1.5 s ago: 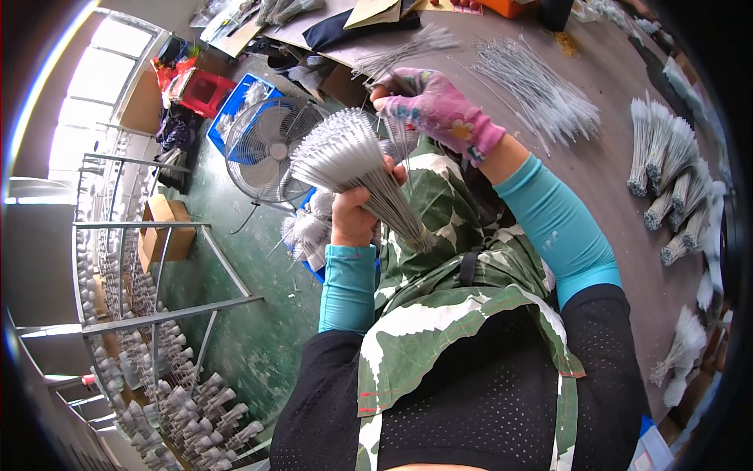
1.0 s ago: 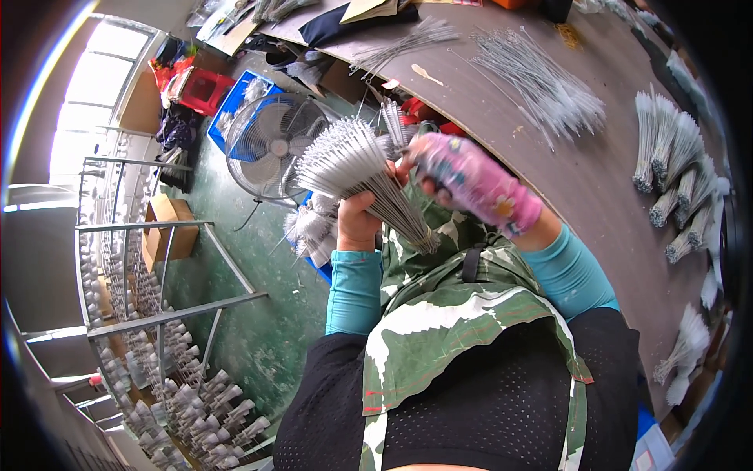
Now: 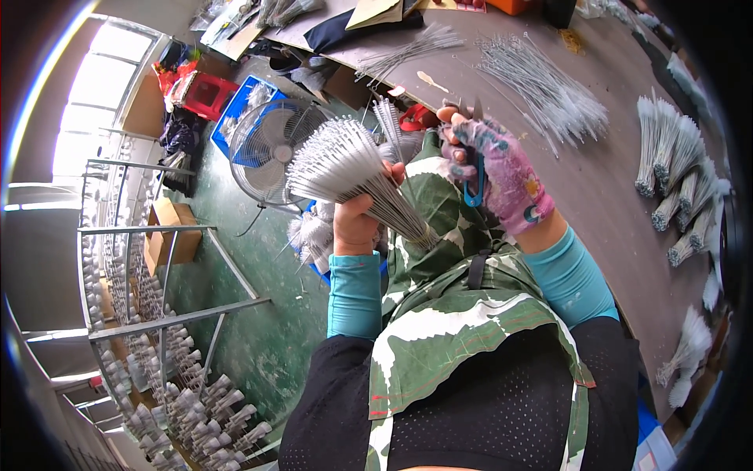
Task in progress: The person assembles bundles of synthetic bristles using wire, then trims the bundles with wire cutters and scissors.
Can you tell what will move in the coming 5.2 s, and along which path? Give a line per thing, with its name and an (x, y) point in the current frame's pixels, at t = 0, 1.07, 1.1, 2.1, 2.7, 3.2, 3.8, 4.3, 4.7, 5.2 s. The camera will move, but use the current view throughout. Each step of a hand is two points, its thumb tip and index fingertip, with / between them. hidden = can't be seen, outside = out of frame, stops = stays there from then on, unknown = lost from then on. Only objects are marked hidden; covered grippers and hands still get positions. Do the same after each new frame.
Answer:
large bundle of white wire-stem bristle brushes: (358, 179) (370, 169) (370, 169) (364, 168) (376, 168) (369, 166) (367, 164) (365, 166) (371, 171) (378, 170)
small blue-handled scissors: (473, 174) (430, 88) (422, 92) (430, 94) (419, 105) (410, 115) (407, 105) (390, 108) (413, 92) (399, 93)
left hand: (365, 199)/(383, 165) (385, 175)/(377, 146) (385, 174)/(377, 145) (378, 168)/(361, 145) (394, 174)/(375, 148) (391, 175)/(375, 149) (385, 167)/(370, 143) (389, 169)/(374, 144) (383, 177)/(376, 152) (389, 185)/(391, 158)
right hand: (462, 107)/(438, 114) (414, 113)/(406, 100) (409, 118)/(400, 104) (409, 112)/(405, 99) (422, 109)/(407, 88) (398, 136)/(386, 115) (393, 125)/(376, 102) (386, 133)/(363, 107) (398, 109)/(391, 97) (377, 109)/(379, 105)

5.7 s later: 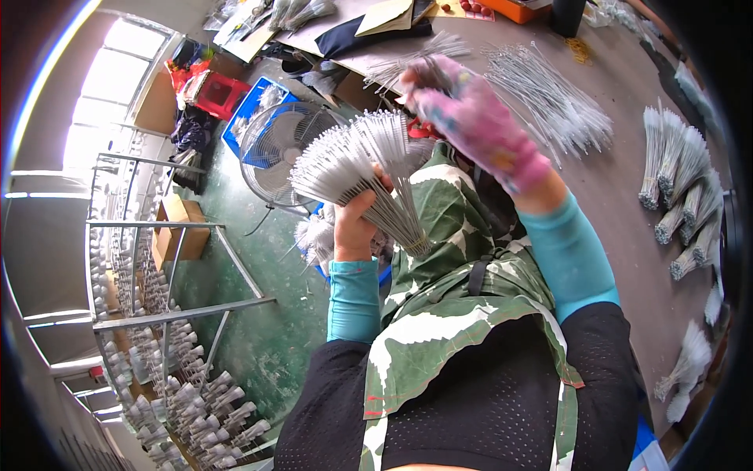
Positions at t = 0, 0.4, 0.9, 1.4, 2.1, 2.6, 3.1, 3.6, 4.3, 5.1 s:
large bundle of white wire-stem bristle brushes: (364, 177) (350, 182) (352, 181) (349, 185) (352, 192) (349, 195) (345, 162) (349, 168) (363, 167) (362, 169)
small blue-handled scissors: (431, 80) hidden hidden hidden hidden (448, 100) (365, 90) (385, 90) (354, 98) (358, 98)
left hand: (367, 195)/(369, 165) (356, 200)/(370, 166) (367, 201)/(370, 169) (367, 205)/(360, 161) (360, 213)/(368, 175) (343, 198)/(345, 169) (362, 157)/(343, 144) (363, 167)/(345, 155) (375, 166)/(357, 151) (363, 171)/(344, 157)
right hand: (410, 91)/(397, 83) (377, 150)/(364, 161) (381, 145)/(369, 153) (365, 160)/(363, 164) (344, 158)/(341, 109) (426, 122)/(422, 111) (356, 113)/(357, 88) (369, 108)/(365, 91) (338, 123)/(338, 107) (356, 111)/(334, 101)

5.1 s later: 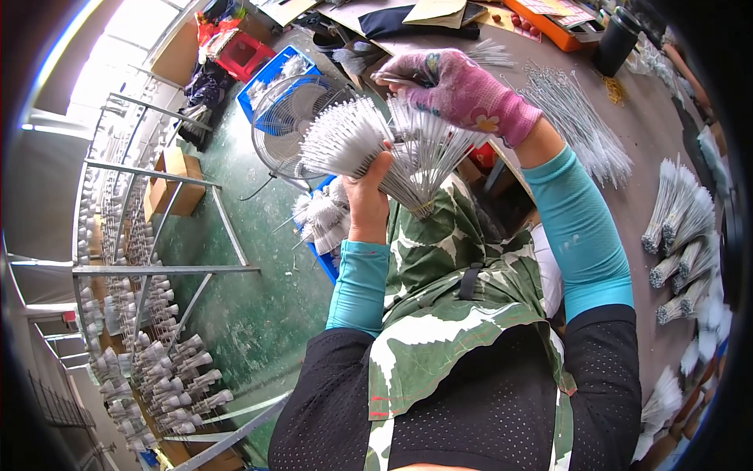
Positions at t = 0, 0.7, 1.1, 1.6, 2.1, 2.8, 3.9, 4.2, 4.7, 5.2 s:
large bundle of white wire-stem bristle brushes: (388, 153) (387, 154) (386, 158) (390, 158) (394, 158) (397, 163) (405, 160) (398, 167) stops
small blue-handled scissors: (404, 81) (391, 94) (433, 85) (438, 98) (435, 102) (424, 99) (396, 100) (388, 100) (393, 102) (428, 94)
left hand: (387, 156)/(369, 137) (387, 151)/(372, 133) (377, 155)/(366, 134) (391, 152)/(377, 134) (390, 157)/(382, 145) (400, 164)/(389, 149) (407, 165)/(397, 154) (381, 175)/(371, 142) (382, 164)/(375, 147) (382, 157)/(371, 146)
right hand: (398, 93)/(378, 78) (388, 102)/(372, 81) (428, 104)/(419, 90) (426, 120)/(423, 105) (423, 125)/(400, 103) (414, 119)/(412, 108) (359, 68)/(368, 80) (363, 127)/(372, 119) (392, 128)/(369, 106) (419, 128)/(407, 115)

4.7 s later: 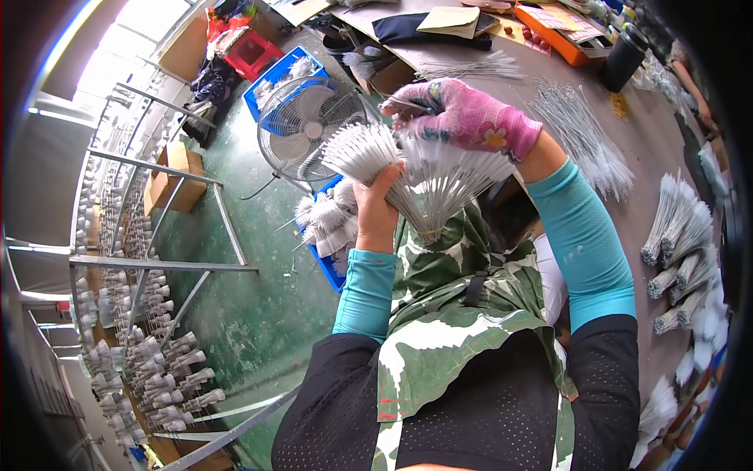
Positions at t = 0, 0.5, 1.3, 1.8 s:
small blue-handled scissors: (411, 107) (446, 102) (440, 112) (414, 112)
left hand: (394, 168)/(387, 151) (394, 161)/(384, 149) (393, 166)/(387, 150) (409, 170)/(397, 144)
right hand: (408, 132)/(386, 110) (435, 134)/(424, 120) (427, 137)/(430, 122) (413, 125)/(406, 103)

